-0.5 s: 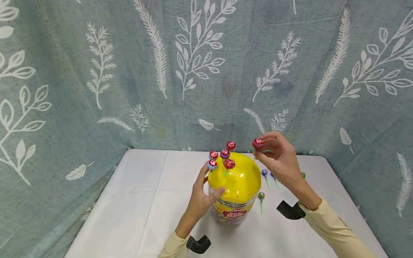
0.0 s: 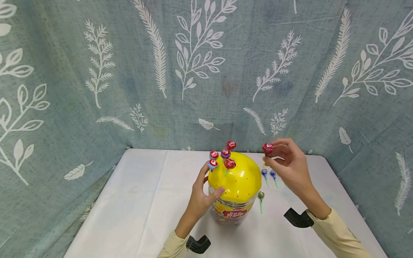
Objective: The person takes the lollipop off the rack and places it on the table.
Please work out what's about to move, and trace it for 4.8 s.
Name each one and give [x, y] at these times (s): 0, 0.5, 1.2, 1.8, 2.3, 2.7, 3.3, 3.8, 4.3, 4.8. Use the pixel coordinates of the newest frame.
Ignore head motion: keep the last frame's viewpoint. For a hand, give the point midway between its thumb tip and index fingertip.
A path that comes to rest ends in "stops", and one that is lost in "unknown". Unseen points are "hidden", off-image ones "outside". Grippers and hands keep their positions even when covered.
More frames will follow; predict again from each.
red lollipop with yellow stick: [268, 149] [272, 156] [274, 171] [272, 182] [270, 188] [271, 194] stops
right hand: [259, 152] [265, 161] [265, 174] [264, 185] [263, 191] [264, 197] [264, 201] [264, 200] [264, 191] [264, 180]

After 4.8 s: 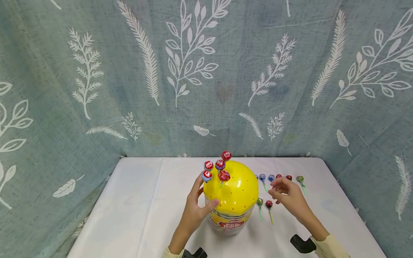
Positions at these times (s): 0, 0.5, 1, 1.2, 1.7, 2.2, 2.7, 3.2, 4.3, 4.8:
red lollipop with yellow stick: [226, 156] [226, 156] [226, 156] [226, 156] [226, 156] [226, 156] [226, 157] [228, 155] [250, 153] [261, 156]
right hand: [262, 188] [260, 180] [255, 169] [251, 165] [237, 158] [222, 157] [218, 158] [219, 156] [241, 154] [252, 158]

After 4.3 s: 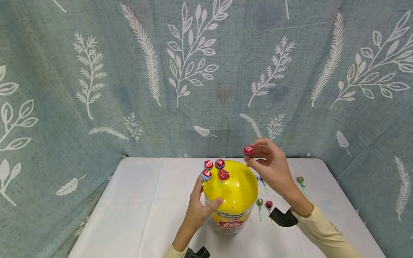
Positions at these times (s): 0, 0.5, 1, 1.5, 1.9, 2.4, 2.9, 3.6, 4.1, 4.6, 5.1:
red lollipop with yellow stick: [249, 152] [260, 155] [268, 162] [272, 170] [273, 178] [275, 187] [277, 194] [278, 204] stops
right hand: [240, 153] [251, 157] [259, 165] [263, 173] [264, 181] [267, 190] [269, 196] [271, 205] [273, 203] [269, 192] [263, 183]

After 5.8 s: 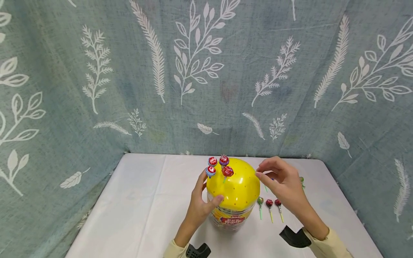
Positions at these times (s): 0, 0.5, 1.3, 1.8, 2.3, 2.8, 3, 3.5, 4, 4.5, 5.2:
red lollipop with green stick: [228, 171] [228, 171] [227, 172] [237, 165] [254, 163] [263, 165] [266, 166] [277, 171] [285, 178] [284, 186] [285, 194]
right hand: [251, 171] [223, 171] [217, 172] [227, 166] [245, 165] [254, 167] [256, 168] [267, 173] [274, 181] [275, 187] [277, 196]

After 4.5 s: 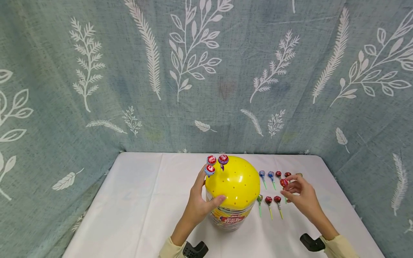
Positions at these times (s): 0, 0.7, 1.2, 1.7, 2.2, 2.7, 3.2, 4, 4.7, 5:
red lollipop with green stick: [284, 183] [284, 191] [286, 198] stops
right hand: [275, 185] [276, 193] [278, 200] [279, 200] [279, 192] [275, 182] [266, 171] [243, 166] [222, 161] [214, 162]

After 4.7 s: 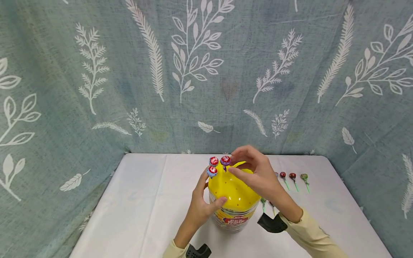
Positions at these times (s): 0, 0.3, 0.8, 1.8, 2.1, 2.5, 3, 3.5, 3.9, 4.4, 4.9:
purple lollipop: [225, 161] [224, 160] [225, 161] [234, 156] [243, 159] [253, 160] [267, 163] [280, 169] [289, 174] [296, 177] [300, 180]
right hand: [223, 162] [215, 163] [215, 162] [224, 158] [231, 160] [243, 163] [255, 166] [268, 171] [277, 176] [285, 178] [290, 182]

